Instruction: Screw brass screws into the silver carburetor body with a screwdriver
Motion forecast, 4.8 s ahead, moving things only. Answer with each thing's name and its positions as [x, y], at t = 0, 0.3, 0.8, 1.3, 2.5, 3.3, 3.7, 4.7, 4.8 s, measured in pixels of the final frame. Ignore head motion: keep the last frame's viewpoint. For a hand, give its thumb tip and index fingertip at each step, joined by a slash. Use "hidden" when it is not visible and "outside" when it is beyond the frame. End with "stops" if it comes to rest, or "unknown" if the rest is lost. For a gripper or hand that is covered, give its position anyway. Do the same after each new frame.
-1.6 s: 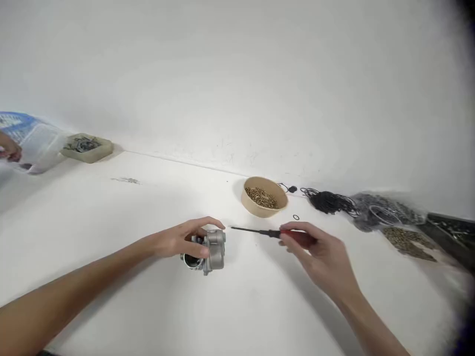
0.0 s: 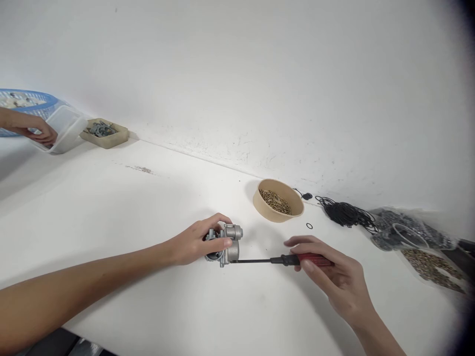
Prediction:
silver carburetor body: [224, 245] [225, 247] [224, 248] [217, 236] [218, 233] [217, 233] [217, 232] [221, 240] [221, 241]
red and black screwdriver: [284, 260] [284, 263] [278, 266] [272, 260] [270, 257] [269, 257] [270, 256] [276, 253] [276, 253]
brass screw: [231, 261] [231, 265] [225, 269] [221, 254] [221, 249] [221, 249] [222, 246] [227, 252] [227, 253]
left hand: [233, 240]/[233, 231] [236, 252]/[234, 233] [232, 261]/[236, 236] [226, 240]/[224, 225] [225, 224]/[226, 223] [224, 216]/[226, 225] [222, 214]/[225, 224] [223, 221]/[231, 223] [232, 242]/[237, 227]
right hand: [301, 257]/[294, 252] [301, 251]/[292, 254] [297, 257]/[286, 254] [291, 253]/[277, 253] [279, 259]/[277, 247] [279, 256]/[276, 252] [283, 249]/[282, 257] [295, 251]/[289, 244] [295, 249]/[289, 244]

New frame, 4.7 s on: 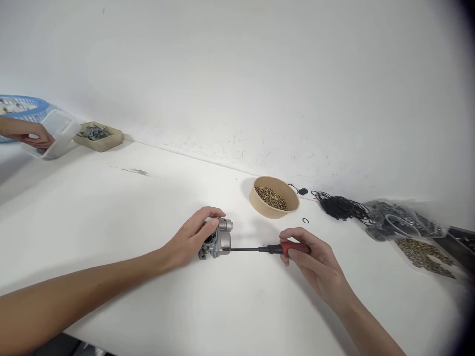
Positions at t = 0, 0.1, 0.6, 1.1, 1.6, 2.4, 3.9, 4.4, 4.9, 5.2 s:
red and black screwdriver: [271, 249] [271, 249] [273, 251] [274, 258] [266, 265] [269, 263] [270, 264] [274, 263] [293, 243] [302, 220]
left hand: [219, 220]/[226, 221] [227, 240]/[233, 225] [223, 269]/[236, 229] [223, 273]/[236, 229] stops
right hand: [289, 246]/[284, 239] [289, 244]/[284, 239] [293, 244]/[283, 240] [290, 244]/[281, 257] [261, 268]/[272, 274] [265, 265]/[287, 275] [267, 265]/[289, 276] [270, 264]/[291, 276] [287, 245]/[311, 260] [302, 227]/[304, 227]

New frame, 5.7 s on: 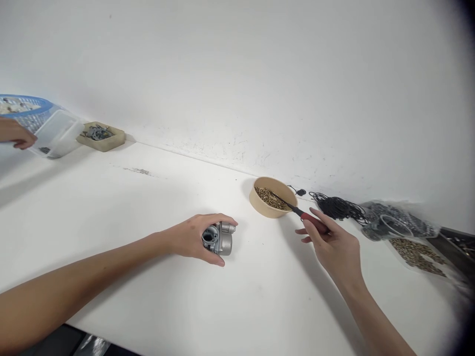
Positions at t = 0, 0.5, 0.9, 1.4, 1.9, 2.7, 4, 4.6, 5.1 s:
right hand: [306, 219]/[311, 209] [309, 220]/[311, 208] [306, 221]/[308, 211] [298, 224]/[305, 220] [306, 222]/[311, 216] [312, 220]/[315, 215] [325, 219]/[332, 212] [321, 219]/[328, 212] [319, 218]/[325, 212]

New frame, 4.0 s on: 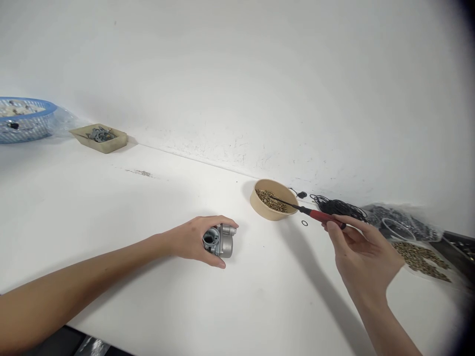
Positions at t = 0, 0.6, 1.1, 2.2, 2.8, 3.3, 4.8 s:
red and black screwdriver: [307, 211] [303, 212] [302, 212] [310, 209] [284, 226] [302, 210] [293, 224]
right hand: [328, 222]/[334, 216] [323, 223]/[330, 215] [321, 222]/[327, 216] [335, 221]/[340, 215] [314, 242]/[321, 233] [323, 221]/[328, 216] [324, 247]/[335, 233]

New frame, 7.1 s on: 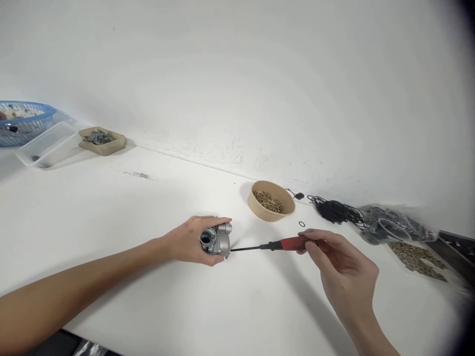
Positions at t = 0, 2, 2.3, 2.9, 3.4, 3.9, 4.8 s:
silver carburetor body: [216, 240] [208, 228] [201, 209] [202, 210] [204, 211] [206, 215] [211, 219]
red and black screwdriver: [276, 245] [303, 217] [266, 230] [254, 228] [266, 224] [282, 220] [269, 238]
brass screw: hidden hidden hidden [218, 219] [225, 212] [231, 203] [212, 222]
left hand: [220, 259]/[234, 222] [214, 246]/[225, 212] [215, 216]/[213, 188] [217, 216]/[212, 189] [217, 225]/[216, 192] [216, 233]/[218, 195] [220, 240]/[215, 204]
right hand: [307, 241]/[306, 236] [324, 231]/[332, 222] [296, 241]/[298, 233] [279, 240]/[279, 234] [292, 235]/[293, 229] [311, 237]/[315, 227] [308, 254]/[310, 246]

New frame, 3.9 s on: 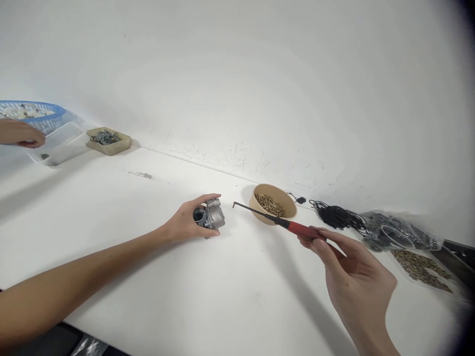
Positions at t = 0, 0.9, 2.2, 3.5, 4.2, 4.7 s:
silver carburetor body: [209, 217] [215, 220] [217, 220] [216, 221] [217, 234] [221, 240]
red and black screwdriver: [285, 223] [272, 240] [270, 240] [270, 241] [287, 249] [271, 255]
brass screw: [234, 205] [215, 223] [215, 225] [217, 226] hidden hidden
left hand: [219, 234]/[221, 197] [223, 241]/[218, 206] [224, 242]/[217, 207] [223, 243]/[218, 206] [218, 250]/[235, 214] [221, 257]/[239, 224]
right hand: [314, 240]/[318, 231] [311, 257]/[313, 249] [308, 256]/[308, 249] [307, 260]/[308, 251] [320, 240]/[313, 233] [282, 237]/[286, 248]

